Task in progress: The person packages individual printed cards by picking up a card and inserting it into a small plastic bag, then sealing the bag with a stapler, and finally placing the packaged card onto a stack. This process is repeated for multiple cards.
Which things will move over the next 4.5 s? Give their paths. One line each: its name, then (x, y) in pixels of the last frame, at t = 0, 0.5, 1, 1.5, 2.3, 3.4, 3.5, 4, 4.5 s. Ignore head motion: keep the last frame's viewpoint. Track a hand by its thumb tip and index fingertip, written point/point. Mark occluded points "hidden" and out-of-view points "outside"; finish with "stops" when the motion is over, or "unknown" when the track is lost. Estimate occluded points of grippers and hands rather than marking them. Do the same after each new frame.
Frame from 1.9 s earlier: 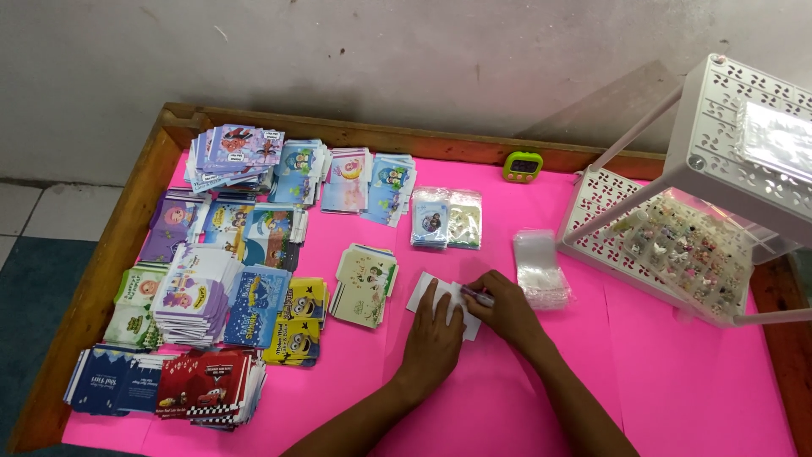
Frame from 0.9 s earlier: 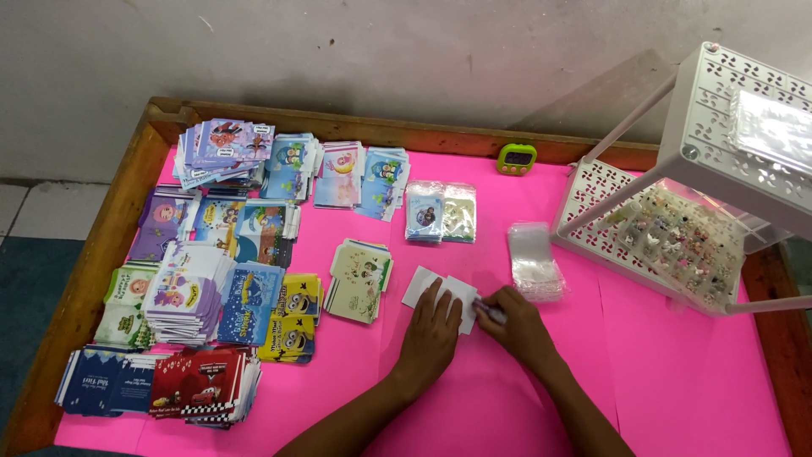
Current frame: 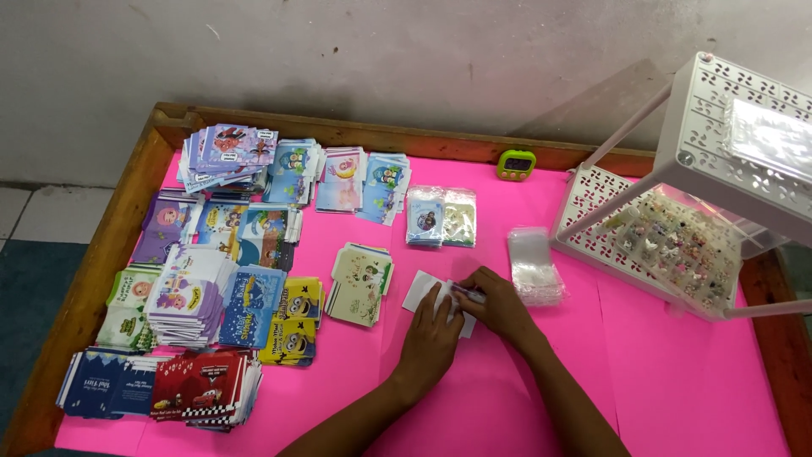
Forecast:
green printed card envelope with white back: (439, 302) (442, 302) (441, 303) (442, 302) (471, 312) (464, 308) stops
small glue stick: (468, 293) (488, 333) (490, 316) (474, 293) (558, 319) (575, 310) stops
left hand: (453, 326)/(458, 309) (449, 327)/(457, 311) (451, 327)/(459, 311) (453, 329)/(460, 312) (474, 354)/(480, 320) (457, 333)/(465, 317) (456, 332)/(464, 316) (458, 331)/(466, 324) (455, 339)/(464, 336)
right hand: (456, 300)/(464, 290) (474, 337)/(482, 331) (477, 321)/(484, 314) (462, 299)/(468, 291) (554, 323)/(567, 311) (481, 338)/(482, 332) stops

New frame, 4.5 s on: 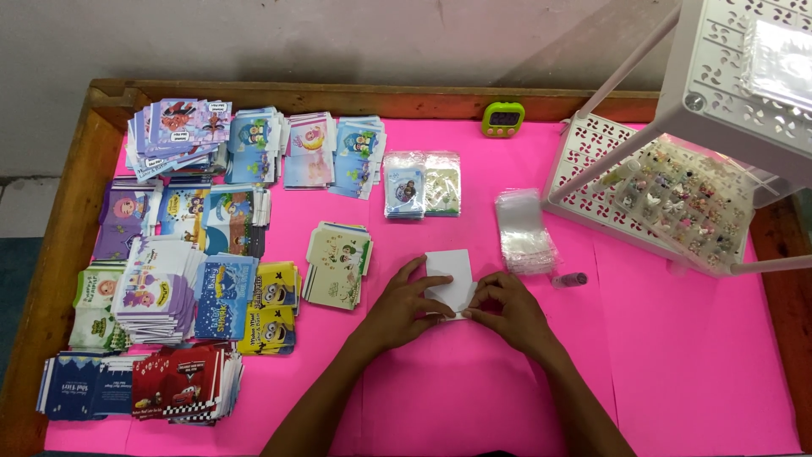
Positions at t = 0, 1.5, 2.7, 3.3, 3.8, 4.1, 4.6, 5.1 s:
left hand: (441, 319)/(450, 315) (428, 320)/(448, 314) (426, 322)/(442, 308) (424, 320)/(445, 312) (423, 319)/(444, 312) (425, 321)/(444, 311) (426, 321)/(448, 300) (440, 307)/(443, 292)
right hand: (469, 317)/(473, 311) (478, 319)/(476, 303) (438, 324)/(448, 341) (468, 323)/(478, 338) (477, 315)/(486, 333) (439, 326)/(452, 342) (480, 318)/(492, 335) (467, 291)/(467, 268)

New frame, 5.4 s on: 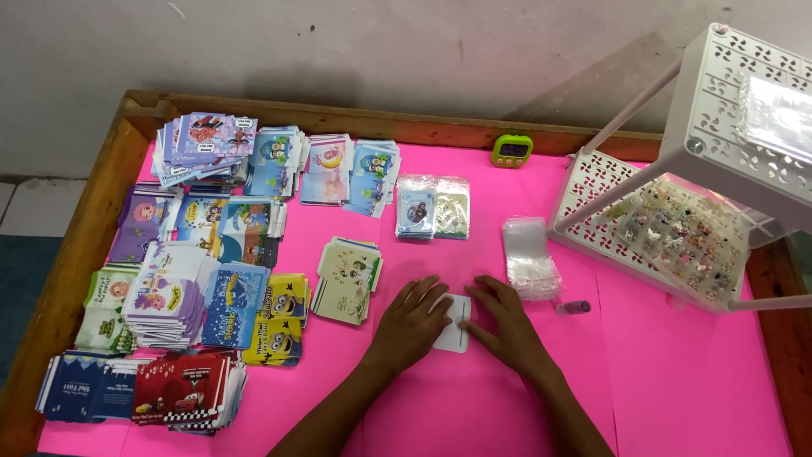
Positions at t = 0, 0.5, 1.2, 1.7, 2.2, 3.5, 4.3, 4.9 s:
green printed card envelope with white back: (449, 324) (449, 328) (449, 326) (450, 324) (436, 319) stops
right hand: (463, 324)/(466, 289) (461, 323)/(464, 299) (482, 313)/(464, 307) (489, 307)/(474, 308) (477, 316)/(467, 305) (450, 296)/(465, 316) (445, 297)/(459, 313) (457, 297)/(470, 314)

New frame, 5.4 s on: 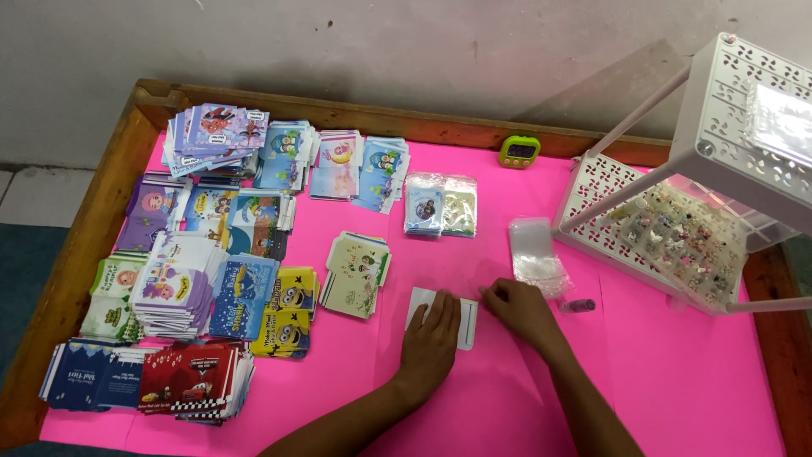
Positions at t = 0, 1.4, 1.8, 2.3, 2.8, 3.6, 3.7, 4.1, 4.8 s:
green printed card envelope with white back: (441, 317) (459, 359) (469, 346) (469, 346) (464, 345) (454, 339) (454, 335) (461, 330) (462, 354)
left hand: (448, 331)/(454, 298) (457, 327)/(452, 326) (455, 330)/(448, 329) (456, 328)/(453, 322) (465, 324)/(457, 322) (449, 301)/(445, 302) (443, 293)/(441, 299) (454, 302)/(451, 298) (467, 322)/(466, 318)
right hand: (482, 293)/(489, 307) (467, 326)/(463, 322) (487, 312)/(483, 310) (484, 312)/(481, 310) (481, 311)/(475, 310) (475, 320)/(472, 318) (480, 316)/(477, 315) (494, 312)/(488, 310) (474, 315)/(473, 315)

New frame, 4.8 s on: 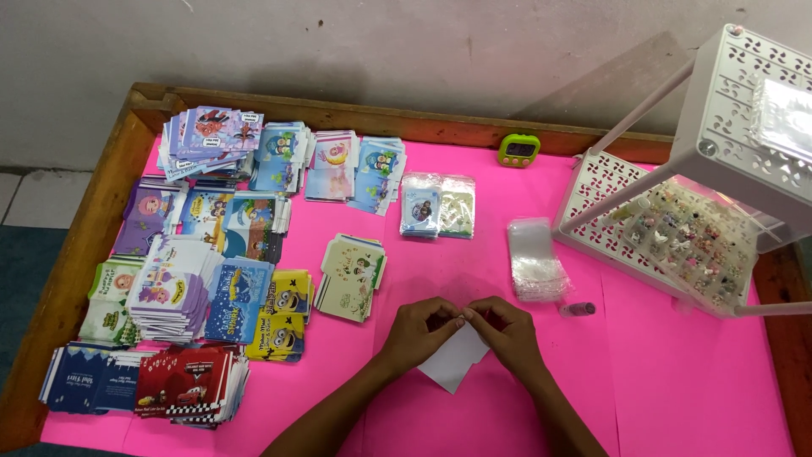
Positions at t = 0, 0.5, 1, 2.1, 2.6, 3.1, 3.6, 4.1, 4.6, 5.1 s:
green printed card envelope with white back: (454, 354) (447, 362) (468, 343) (454, 297) (468, 299) (473, 296) (474, 298) (473, 296) (469, 290) (476, 293)
left hand: (459, 322)/(458, 318) (448, 329)/(439, 328) (447, 335)/(438, 333) (433, 293)/(439, 283) (443, 301)/(454, 294) (453, 308)/(448, 287) (452, 307)/(449, 290) (453, 307)/(450, 292) (448, 303)/(443, 285) (458, 302)/(452, 289)
right hand: (467, 315)/(466, 316) (457, 322)/(454, 323) (481, 304)/(479, 304) (465, 317)/(461, 310) (472, 310)/(480, 302) (471, 306)/(504, 277) (472, 304)/(501, 277) (472, 305)/(498, 276) (472, 309)/(503, 273) (469, 313)/(499, 278)

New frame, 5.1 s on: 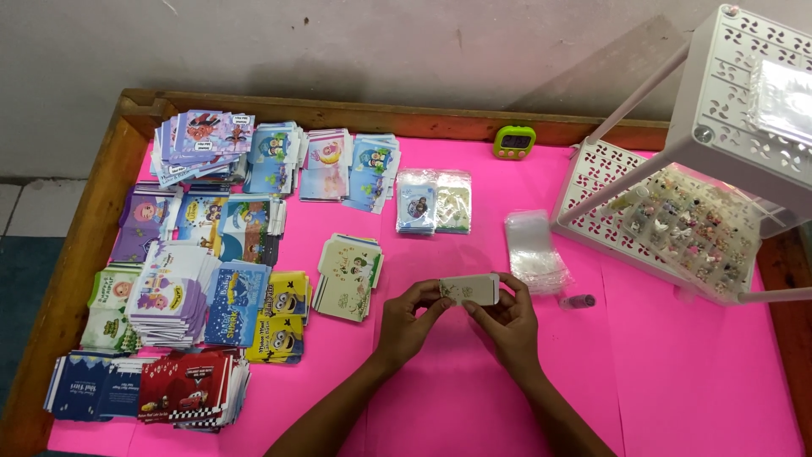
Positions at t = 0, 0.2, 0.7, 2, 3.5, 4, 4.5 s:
left hand: (451, 299)/(446, 286) (450, 299)/(445, 283) (448, 298)/(442, 281) (454, 304)/(449, 287) (456, 307)/(452, 302) (455, 308)/(448, 305) (449, 305)/(443, 301)
right hand: (463, 309)/(493, 274) (466, 307)/(492, 276) (470, 304)/(487, 277) (459, 313)/(474, 296) (463, 312)/(483, 281) (464, 311)/(485, 279) (490, 299)/(512, 267)

